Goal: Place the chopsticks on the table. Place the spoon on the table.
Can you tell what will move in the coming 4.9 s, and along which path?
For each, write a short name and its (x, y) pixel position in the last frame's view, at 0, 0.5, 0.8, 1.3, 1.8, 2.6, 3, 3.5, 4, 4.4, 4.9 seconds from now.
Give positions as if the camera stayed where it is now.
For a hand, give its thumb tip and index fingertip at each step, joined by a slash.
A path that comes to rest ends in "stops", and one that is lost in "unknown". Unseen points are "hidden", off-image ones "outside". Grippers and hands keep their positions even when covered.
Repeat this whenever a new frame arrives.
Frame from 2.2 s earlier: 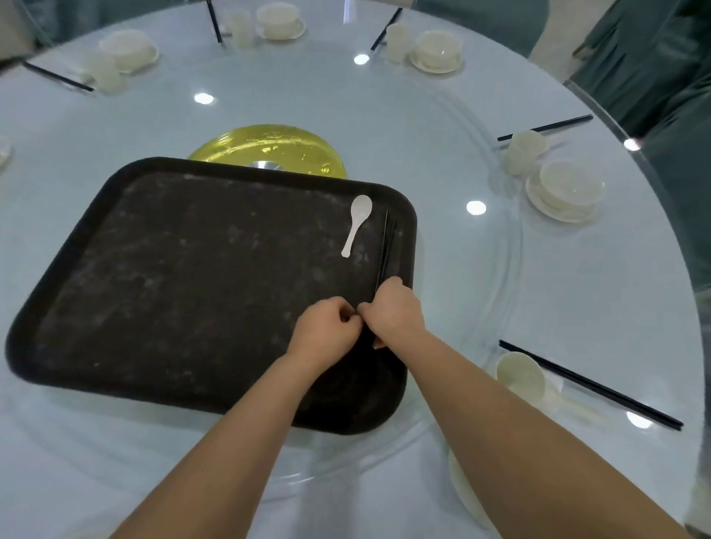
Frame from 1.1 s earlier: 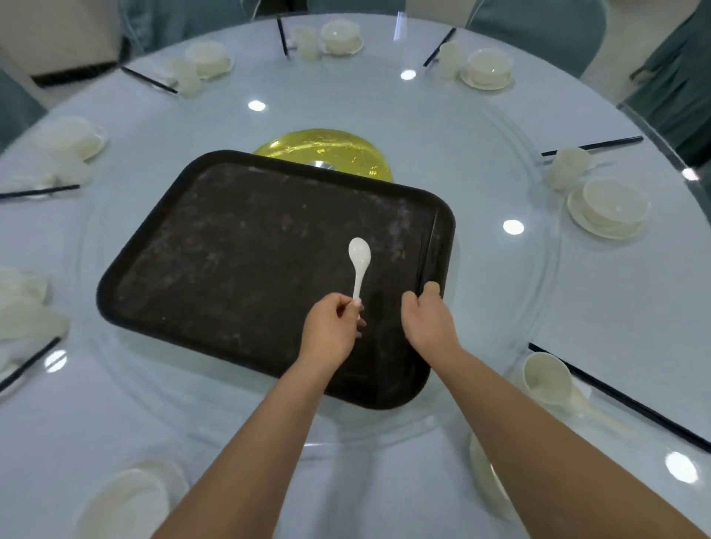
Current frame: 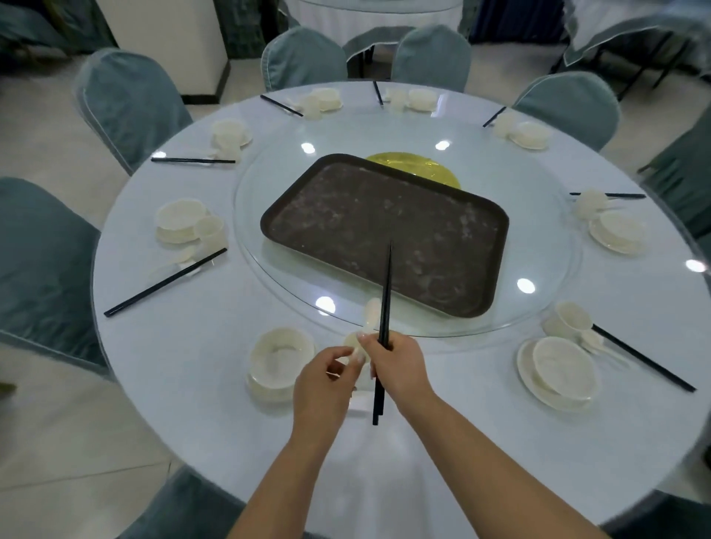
white soup spoon: (370, 322) (351, 378) (351, 401) (342, 418) (342, 419) (344, 406) (351, 409) stops
pair of black chopsticks: (384, 331) (372, 377) (378, 404) (373, 419) (394, 415) (398, 416) (401, 399) (406, 312) (404, 307) (404, 325) (405, 333)
left hand: (361, 351)/(356, 349) (348, 387)/(349, 392) (351, 420)/(353, 423) (347, 433)/(353, 435) (347, 434)/(354, 437) (346, 420)/(348, 415) (329, 402)/(328, 402) (383, 352)/(398, 370) (389, 365)/(400, 367) (391, 378)/(399, 374) (394, 394)/(402, 390)
right hand: (361, 330)/(362, 353) (353, 376)/(351, 397) (359, 401)/(362, 425) (357, 418)/(351, 430) (376, 414)/(377, 435) (384, 413)/(380, 431) (385, 395)/(384, 418) (390, 305)/(382, 334) (400, 294)/(387, 315) (407, 302)/(397, 314) (406, 313)/(401, 306)

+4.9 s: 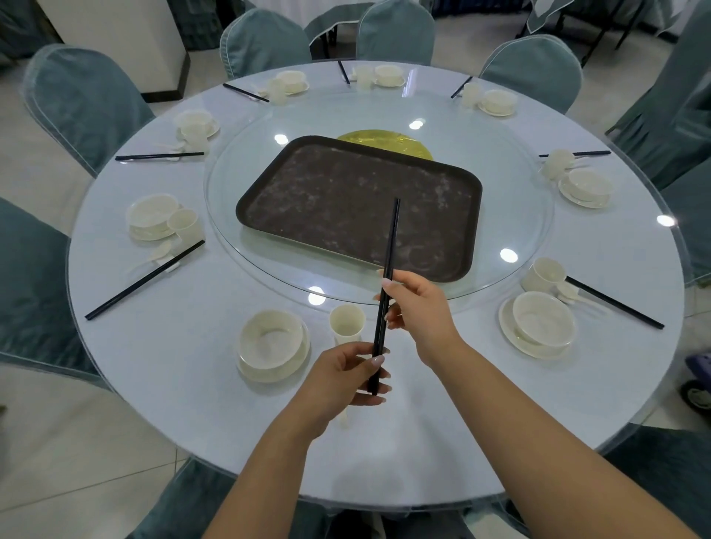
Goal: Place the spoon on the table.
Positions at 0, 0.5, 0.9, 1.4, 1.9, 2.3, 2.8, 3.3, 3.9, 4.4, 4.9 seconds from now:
pair of black chopsticks: (386, 296) (382, 298) (384, 330) (373, 403) (368, 402) (367, 404) stops
left hand: (381, 356)/(389, 351) (378, 364)/(388, 358) (383, 388)/(388, 388) (373, 445)/(364, 437) (367, 439)/(358, 429) (369, 439)/(360, 433) (364, 436)/(358, 433) (364, 411)/(352, 414) (325, 343)/(327, 318) (333, 376)/(329, 386) (339, 380)/(330, 399)
right hand: (386, 278)/(380, 273) (381, 278)/(376, 278) (383, 309)/(379, 307) (374, 382)/(370, 383) (366, 386)/(372, 386) (364, 386)/(370, 386) (364, 385)/(370, 385) (376, 364)/(381, 374) (357, 322)/(354, 315) (365, 349)/(364, 356) (360, 374)/(360, 388)

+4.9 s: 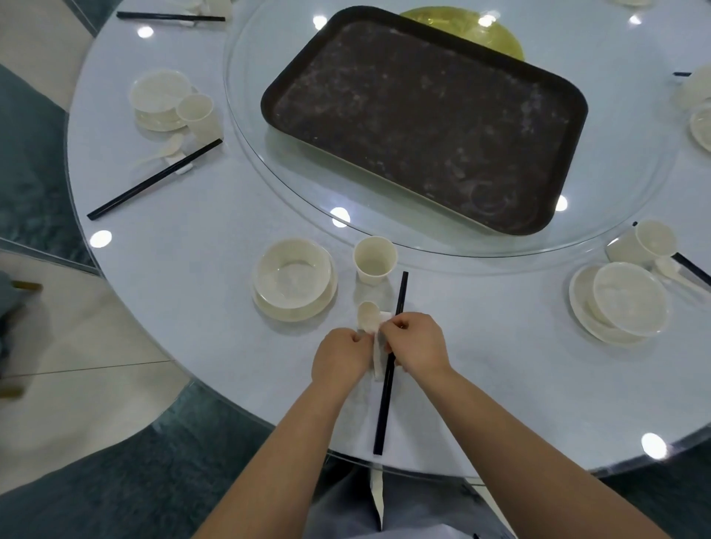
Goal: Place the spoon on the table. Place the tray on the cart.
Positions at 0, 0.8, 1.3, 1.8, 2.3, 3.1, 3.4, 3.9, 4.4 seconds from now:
white bowl with saucer: (294, 278) (294, 278) (294, 278) (294, 278) (294, 278) (306, 289) (309, 288) (317, 296) (317, 296)
left hand: (366, 331)/(354, 354) (368, 326)/(355, 348) (366, 325)/(354, 350) (363, 321)/(350, 347) (267, 307)/(244, 295) (294, 313)/(271, 281) (294, 314)/(272, 284) (279, 256)/(259, 230) (363, 169)/(343, 164)
right hand: (391, 330)/(390, 345) (382, 331)/(382, 351) (383, 332)/(383, 352) (390, 323)/(393, 344) (339, 296)/(341, 274) (326, 319)/(324, 291) (334, 314)/(330, 304) (417, 257)/(409, 261) (526, 196)/(516, 201)

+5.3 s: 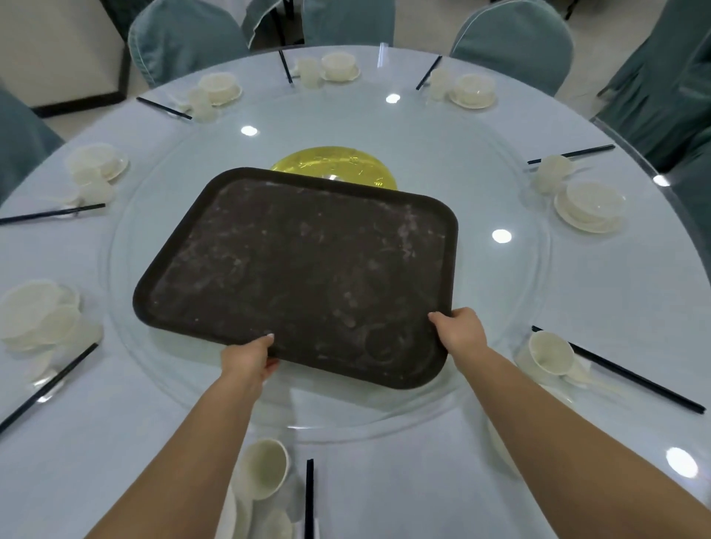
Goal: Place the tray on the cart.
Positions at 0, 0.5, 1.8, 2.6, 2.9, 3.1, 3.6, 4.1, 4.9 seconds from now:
dark brown tray: (306, 272) (302, 270) (655, 431) outside outside outside outside outside outside
left hand: (274, 338)/(262, 342) (248, 328)/(244, 319) (449, 434)/(456, 416) outside outside outside outside outside outside
right hand: (433, 310)/(439, 321) (427, 318)/(428, 323) outside outside outside outside outside outside outside

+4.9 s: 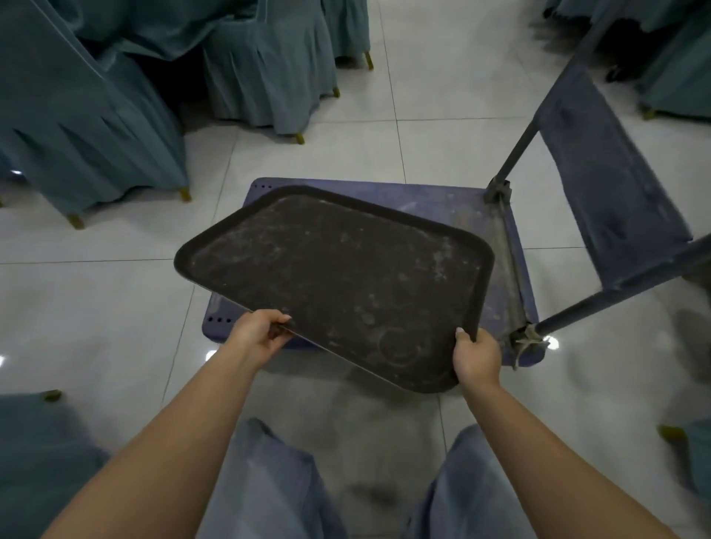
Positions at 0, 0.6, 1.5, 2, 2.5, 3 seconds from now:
dark brown tray: (344, 281) (366, 301) (375, 308) (385, 291) (389, 296) (421, 288)
left hand: (287, 324)/(287, 312) (319, 333)/(319, 327) (332, 352)/(318, 342) (321, 302)/(319, 296) (316, 328)/(321, 328) (344, 317)/(356, 306)
right hand: (462, 328)/(456, 333) (445, 352)/(445, 354) (467, 304)/(479, 300) (467, 326)/(472, 327) (463, 353)/(464, 365) (494, 352)/(488, 359)

